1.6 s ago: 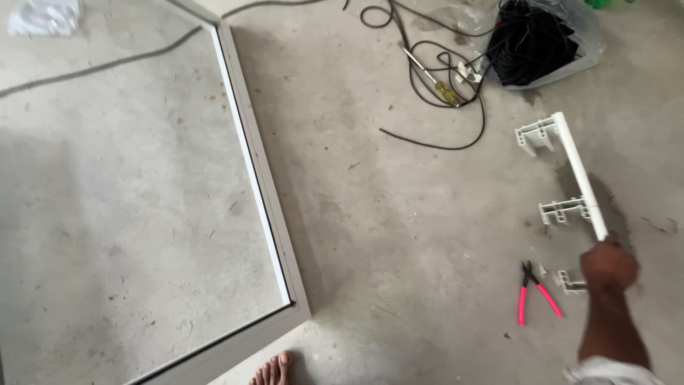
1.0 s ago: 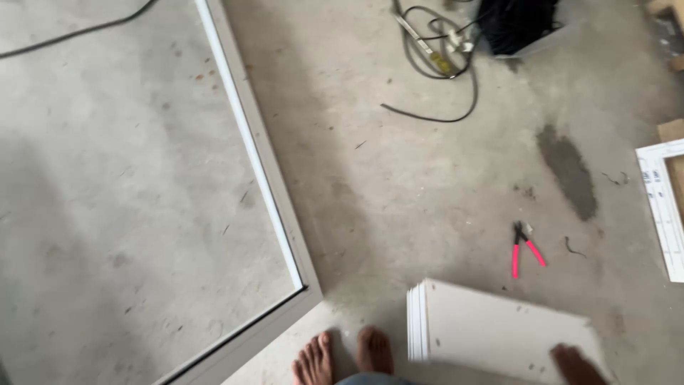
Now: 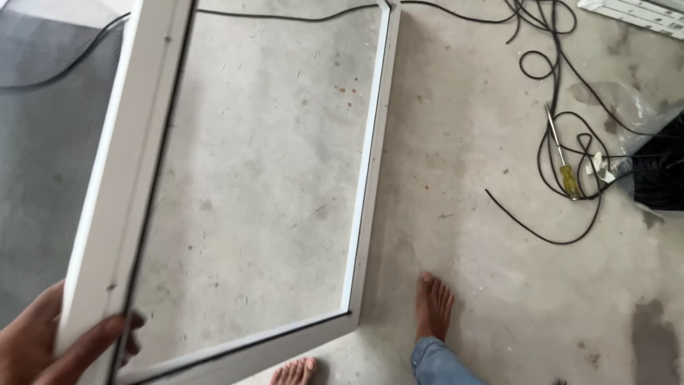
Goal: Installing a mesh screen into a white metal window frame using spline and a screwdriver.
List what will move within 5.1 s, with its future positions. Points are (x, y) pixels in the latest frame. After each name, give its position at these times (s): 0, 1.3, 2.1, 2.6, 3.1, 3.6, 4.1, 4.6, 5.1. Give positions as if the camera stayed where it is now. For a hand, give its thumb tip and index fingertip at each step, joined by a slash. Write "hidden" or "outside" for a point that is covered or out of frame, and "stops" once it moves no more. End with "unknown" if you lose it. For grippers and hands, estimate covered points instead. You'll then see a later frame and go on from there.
white window frame with mesh screen: (251, 171) (295, 214) (326, 234) (334, 193) (325, 177) (327, 176) (318, 196) (342, 234) (284, 204)
pink-handled cutting pliers: hidden outside (488, 331) (461, 295) (446, 306) (459, 284) (481, 285) (418, 296) (322, 324)
left hand: (212, 339)/(189, 315) (230, 366)/(189, 322) (273, 358)/(217, 303) (273, 351)/(223, 294) (285, 337)/(250, 294) (283, 335)/(247, 292) (240, 342)/(203, 284) outside/(242, 374) outside/(197, 378)
right hand: (398, 288)/(394, 266) (380, 313)/(378, 296) (395, 296)/(395, 279) (508, 341)/(467, 303) (489, 323)/(448, 315) (496, 325)/(450, 301) (510, 344)/(495, 300) outside/(463, 334) outside/(321, 365)

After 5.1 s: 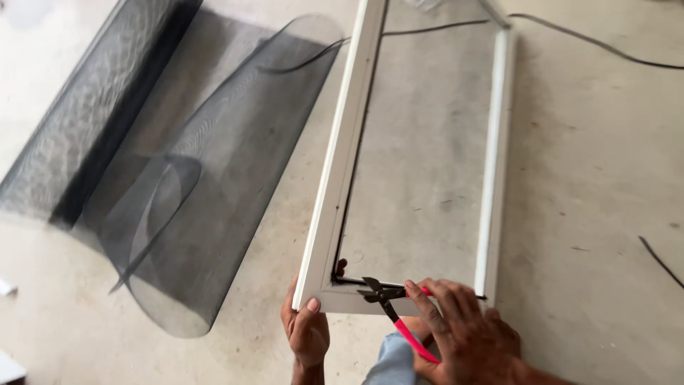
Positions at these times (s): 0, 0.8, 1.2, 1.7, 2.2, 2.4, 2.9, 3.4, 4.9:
white window frame with mesh screen: (419, 150) (411, 154) (412, 153) (410, 153) (411, 152) (406, 153) (442, 149) (474, 213) (412, 245)
pink-handled cutting pliers: (398, 308) (365, 303) (364, 302) (365, 304) (364, 304) (406, 277) (497, 246) (600, 282) outside
left hand: (314, 302)/(313, 261) (305, 299)/(308, 262) (306, 299)/(308, 262) (305, 299)/(307, 261) (303, 300)/(306, 265) (285, 297)/(305, 258) (372, 279)/(367, 285) (435, 314)/(430, 316) outside
right hand: (417, 357)/(411, 283) (385, 338)/(376, 279) (379, 340)/(377, 282) (383, 341)/(380, 288) (379, 339)/(381, 292) (402, 313)/(409, 273) (507, 271)/(483, 242) (602, 316)/(566, 269) outside

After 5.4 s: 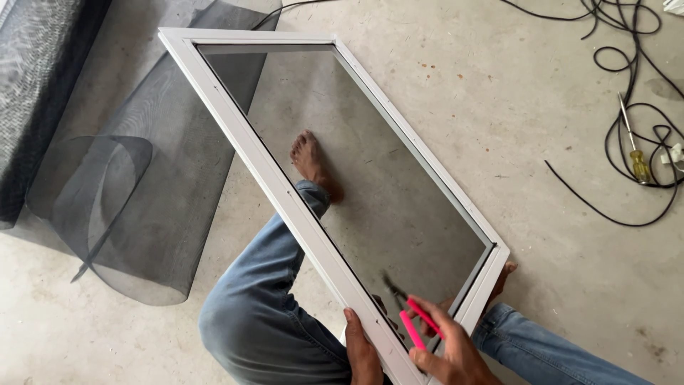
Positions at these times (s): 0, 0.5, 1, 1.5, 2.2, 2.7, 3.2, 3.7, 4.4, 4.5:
white window frame with mesh screen: (347, 176) (345, 177) (347, 172) (348, 185) (342, 138) (314, 140) (196, 133) (232, 103) (313, 43) (321, 47)
pink-handled cutting pliers: (409, 308) (397, 325) (521, 301) (565, 285) (575, 297) (558, 293) (574, 289) (549, 266) (519, 229) (519, 235)
left hand: (346, 311)/(375, 305) (347, 314)/(377, 313) (355, 291)/(367, 287) (355, 260)/(350, 251) (295, 242)/(315, 222) (373, 290)/(354, 274) (173, 293)/(142, 280) (128, 88)/outside outside (182, 12)/outside
right hand: (418, 349)/(414, 306) (418, 374)/(413, 309) (545, 324)/(503, 295) (589, 304)/(548, 288) (603, 324)/(556, 295) (582, 317)/(542, 296) (599, 313)/(555, 281) (562, 301)/(530, 259) (530, 269)/(505, 220) (523, 281)/(504, 225)

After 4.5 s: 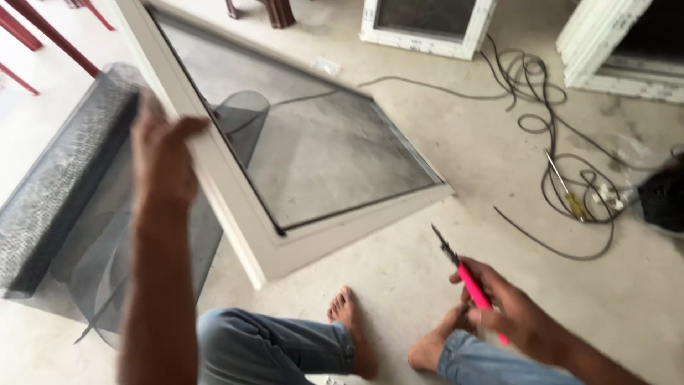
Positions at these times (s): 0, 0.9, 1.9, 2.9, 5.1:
white window frame with mesh screen: (299, 139) (308, 201) (306, 201) (309, 211) (302, 213)
pink-handled cutting pliers: (466, 276) (377, 344) (369, 352) (412, 310) (471, 218)
left hand: (203, 122)/(155, 79) (227, 255)/(218, 224) (228, 260)/(220, 228) (228, 274)/(230, 243) (240, 272)/(238, 265)
right hand: (473, 315)/(456, 269) (405, 381)/(392, 313) (405, 376)/(381, 323) (420, 357)/(414, 301) (461, 238)/(481, 216)

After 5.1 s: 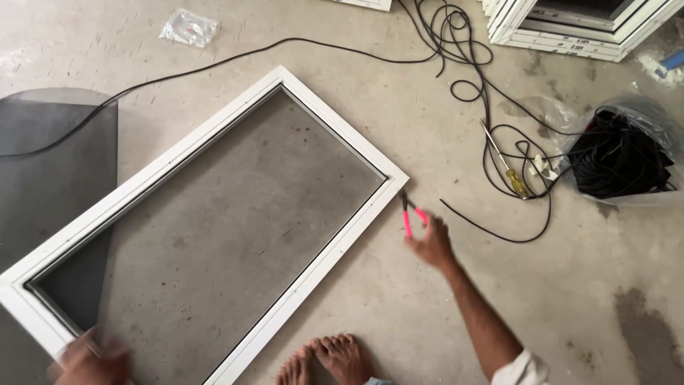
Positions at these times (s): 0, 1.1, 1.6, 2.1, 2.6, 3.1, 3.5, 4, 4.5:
pink-handled cutting pliers: (413, 214) (393, 225) (390, 224) (390, 225) (401, 207) (401, 206) (402, 208) stops
left hand: (132, 359)/(127, 347) (385, 210)/(386, 206) (373, 195)/(369, 198) (373, 195)/(369, 199) (300, 296)/(311, 296) (359, 272)/(350, 275) (393, 181)/(407, 176) (405, 189)/(410, 184) (400, 186)/(401, 185)
right hand: (406, 239)/(422, 210) (391, 255)/(407, 217) (389, 254)/(406, 218) (390, 250)/(401, 223) (395, 231)/(416, 207) (387, 227)/(410, 209) (388, 230)/(416, 214) (390, 227)/(414, 214) (393, 227)/(411, 215)

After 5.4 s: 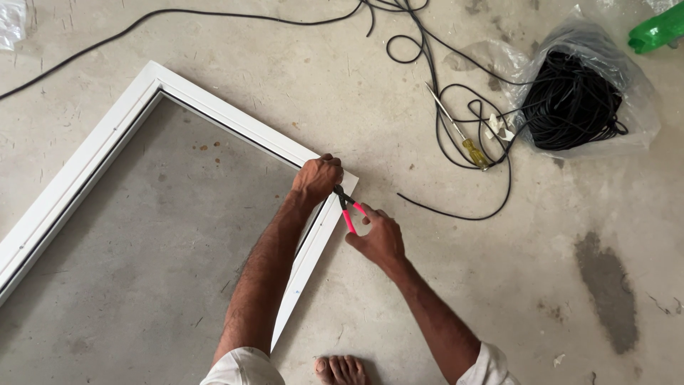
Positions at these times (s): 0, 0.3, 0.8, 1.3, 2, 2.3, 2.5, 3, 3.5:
pink-handled cutting pliers: (351, 209) (351, 208) (351, 207) (352, 204) (349, 204) (360, 199) (356, 200) (354, 202) (343, 144)
left hand: (333, 180)/(333, 180) (330, 181)/(331, 181) (331, 178)/(332, 179) (328, 179)/(330, 180) (328, 181)/(329, 181) (313, 161)/(313, 162) (324, 270)/(322, 269) (279, 325)/(290, 322) (238, 367)/(263, 362)
right hand: (350, 237)/(364, 203) (357, 235)/(361, 202) (356, 234)/(363, 202) (361, 231)/(362, 199) (357, 229)/(360, 196) (359, 225)/(365, 195) (359, 232)/(369, 194) (360, 227)/(364, 195) (341, 171)/(353, 141)

